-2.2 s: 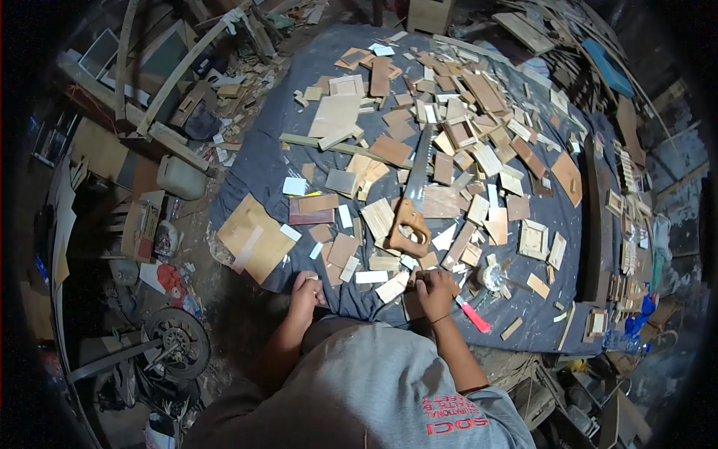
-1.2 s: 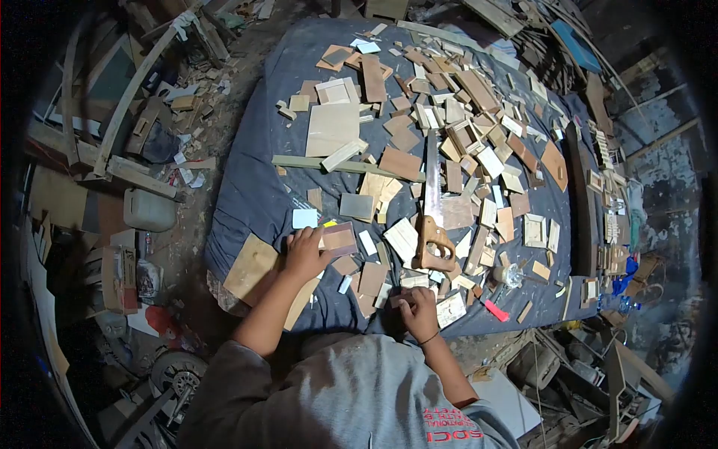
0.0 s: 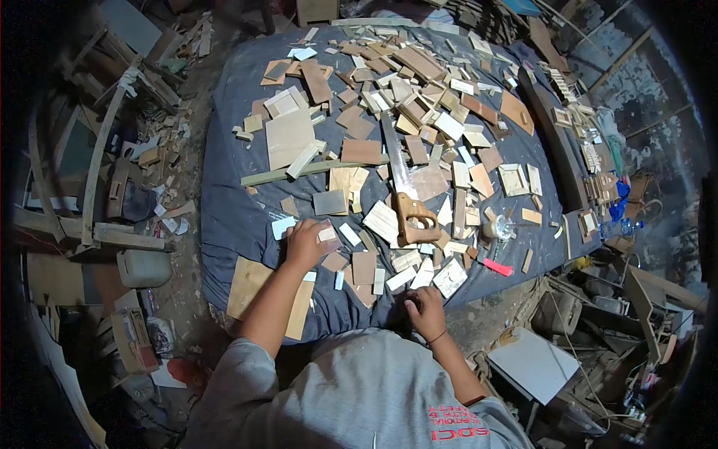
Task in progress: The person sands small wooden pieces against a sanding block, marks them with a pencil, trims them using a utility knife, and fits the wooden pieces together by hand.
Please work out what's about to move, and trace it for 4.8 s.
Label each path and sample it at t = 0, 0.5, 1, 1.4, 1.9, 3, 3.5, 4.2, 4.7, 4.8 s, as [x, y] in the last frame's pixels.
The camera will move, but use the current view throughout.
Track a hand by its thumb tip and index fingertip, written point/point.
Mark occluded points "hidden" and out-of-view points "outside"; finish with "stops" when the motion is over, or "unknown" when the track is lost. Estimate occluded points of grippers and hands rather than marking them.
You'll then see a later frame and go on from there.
long pale notched wood strip: [273, 309] [273, 309] [273, 309] [273, 309] [273, 309] [408, 282] [519, 274] [529, 287] [531, 293] [532, 294]
small pale wood piece: [326, 235] [325, 237] [337, 255] [377, 300] [385, 305] hidden hidden hidden hidden hidden
small brown wood panel: hidden hidden hidden hidden [429, 286] [456, 286] hidden hidden hidden hidden
left hand: [328, 245]/[326, 227] [326, 247]/[323, 231] [337, 265]/[338, 259] [371, 301]/[381, 297] [386, 308]/[387, 298] [384, 271]/[371, 250] [500, 280]/[489, 245] [509, 285]/[508, 261] [514, 290]/[514, 274] [514, 290]/[516, 275]
right hand: [409, 303]/[414, 296] [415, 303]/[420, 297] [443, 304]/[449, 299] [434, 292]/[438, 283] [433, 273]/[436, 262] [465, 288]/[454, 262] [503, 297]/[507, 272] [511, 311]/[514, 285] [512, 316]/[515, 291] [512, 317]/[515, 291]

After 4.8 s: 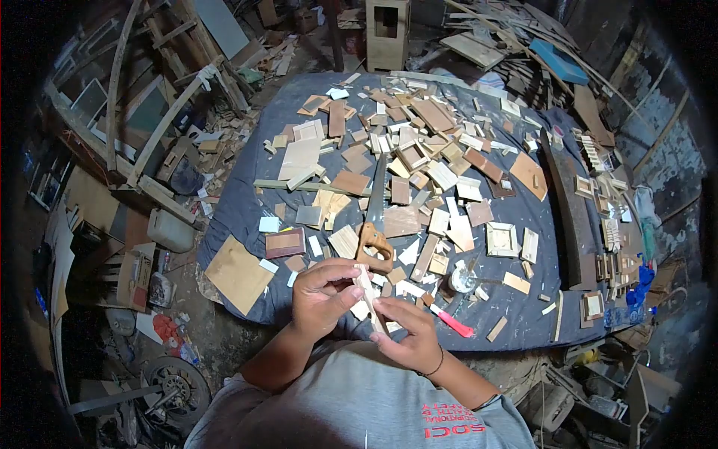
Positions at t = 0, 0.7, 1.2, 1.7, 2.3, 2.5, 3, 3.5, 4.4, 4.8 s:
long pale notched wood strip: [369, 297] [367, 295] [381, 311] [384, 324] [368, 338] [367, 342] [383, 327] [392, 317] [409, 307] [408, 316]
left hand: [359, 291]/[359, 273] [367, 289]/[366, 275] [361, 296]/[380, 276] [374, 314]/[387, 295] [367, 313]/[378, 295] [367, 313]/[379, 296] [359, 303]/[378, 283] [376, 320]/[378, 295] [372, 305]/[372, 304] [398, 325]/[401, 313]
right hand: [375, 336]/[376, 303] [368, 300]/[377, 286] [376, 301]/[376, 295] [378, 315]/[369, 304] [377, 314]/[375, 298] [377, 315]/[374, 300] [386, 309]/[377, 307] [394, 318]/[401, 310] [440, 318]/[441, 309] [404, 329]/[407, 318]

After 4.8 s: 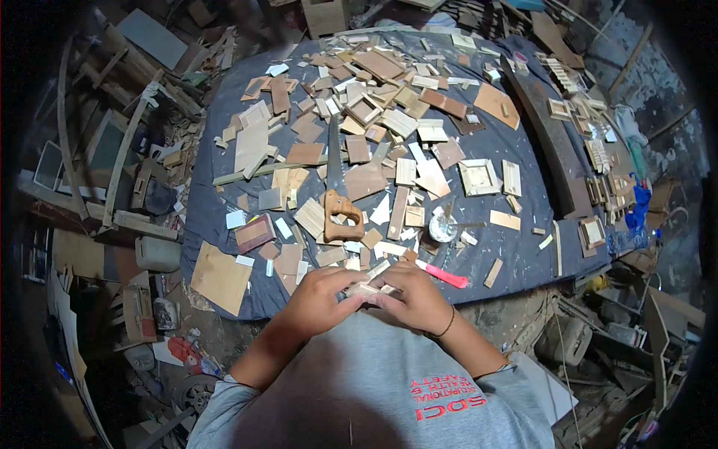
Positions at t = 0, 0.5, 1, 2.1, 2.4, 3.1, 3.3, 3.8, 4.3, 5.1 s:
long pale notched wood strip: [365, 291] [373, 277] [374, 280] [374, 282] [374, 282] [378, 281] [379, 277] [377, 266] [393, 251] [389, 253]
green pencil: hidden hidden hidden hidden hidden hidden hidden [472, 255] [398, 283] [397, 312]
left hand: [365, 299]/[365, 285] [364, 280]/[362, 266] [367, 280]/[361, 269] [362, 284]/[361, 274] [365, 283]/[363, 274] [362, 280]/[360, 274] [347, 268]/[347, 267] [338, 255]/[341, 257] [356, 251]/[356, 249] [349, 251]/[349, 250]
right hand: [375, 301]/[376, 288] [377, 285]/[376, 276] [377, 288]/[377, 277] [376, 289]/[377, 279] [376, 288]/[378, 278] [404, 271]/[405, 265] [446, 257]/[453, 262] [480, 252]/[478, 256] [392, 286]/[398, 282] [383, 311]/[391, 310]

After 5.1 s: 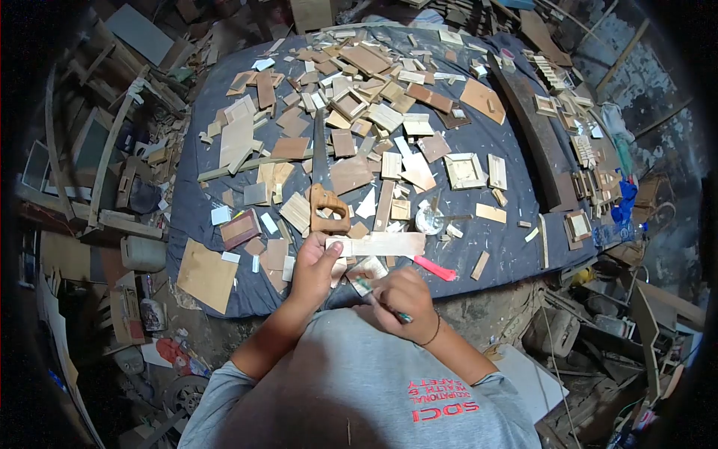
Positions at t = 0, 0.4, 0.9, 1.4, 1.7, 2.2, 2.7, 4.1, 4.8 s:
pink utility knife: [435, 268] [435, 268] [435, 268] [435, 268] [420, 259] [327, 257] [119, 252] [135, 303] hidden
long pale notched wood strip: [377, 245] [365, 270] [378, 257] [357, 256] [347, 248] [290, 248] [231, 264] [223, 281] [210, 281]
green pencil: [387, 304] [406, 290] [385, 316] [449, 256] hidden hidden hidden hidden hidden
left hand: [337, 243]/[336, 243] [351, 263]/[350, 263] [337, 253]/[340, 253] [316, 253]/[322, 253] [310, 253]/[311, 256] [261, 265]/[264, 264] [215, 280]/[218, 280] [215, 302]/[218, 308] [206, 303]/[203, 300]
right hand: [373, 303]/[381, 302] [387, 286]/[396, 283] [377, 318]/[382, 312] [445, 259]/[451, 264] [424, 275]/[430, 260] [395, 265]/[400, 262] [242, 252]/[248, 252] [206, 303]/[208, 296] [211, 304]/[217, 299]

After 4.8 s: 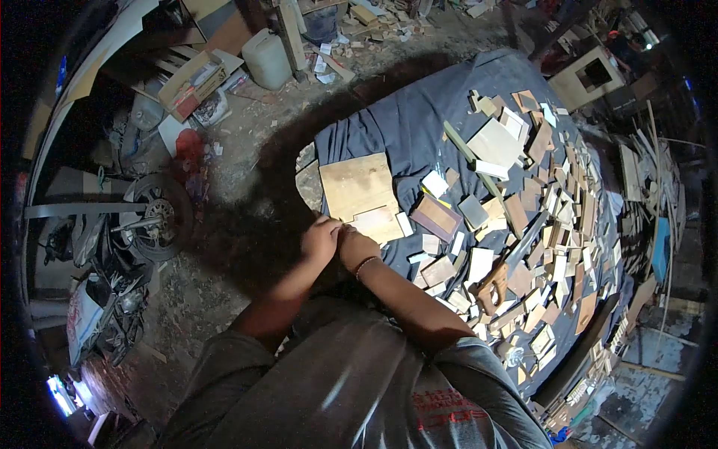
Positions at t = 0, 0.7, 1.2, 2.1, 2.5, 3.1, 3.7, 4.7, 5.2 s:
pink utility knife: hidden hidden hidden hidden [362, 256] hidden hidden [413, 273] [453, 297]
long pale notched wood strip: [369, 220] [370, 218] [370, 220] [368, 220] [367, 215] [369, 212] [368, 212] [364, 223] [431, 264]
left hand: [338, 228]/[339, 223] [332, 235]/[335, 226] [334, 236]/[336, 230] [339, 238]/[336, 230] [341, 238]/[337, 231] [332, 238]/[337, 227] [338, 238]/[335, 233] [348, 248]/[348, 232] [443, 257]/[444, 258]
right hand: [344, 235]/[349, 234] [344, 239]/[349, 235] [347, 242]/[349, 237] [353, 255]/[354, 250] [359, 258]/[364, 258] [344, 238]/[346, 234] [351, 248]/[351, 245] [408, 253]/[407, 256] [481, 275]/[474, 273]

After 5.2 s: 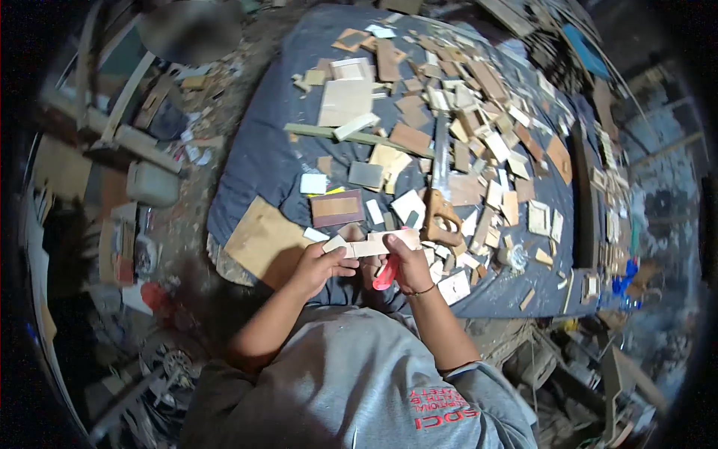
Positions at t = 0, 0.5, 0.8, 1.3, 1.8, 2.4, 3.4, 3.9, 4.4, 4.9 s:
pink utility knife: [388, 269] [406, 275] [402, 278] [409, 281] [437, 290] [475, 277] [494, 279] stops
long pale notched wood strip: [372, 244] [400, 244] [398, 245] [406, 250] [432, 263] hidden [420, 260] stops
small brown wood panel: hidden hidden hidden hidden hidden hidden [481, 293] [415, 297] hidden hidden
left hand: [344, 249]/[351, 246] [380, 236]/[382, 238] [371, 233]/[382, 231] [389, 245]/[396, 241] [413, 257]/[409, 254] [467, 268]/[465, 263] [459, 283]/[462, 274] [403, 296]/[407, 292] [293, 226]/[286, 214] [310, 211]/[302, 194]
right hand: [389, 235]/[384, 238] [423, 237]/[424, 237] [425, 235]/[418, 234] [438, 249]/[429, 247] [463, 272]/[460, 271] [483, 283]/[490, 274] [491, 279]/[491, 278] [407, 285]/[405, 285] [313, 243]/[318, 237] [415, 282]/[414, 282]

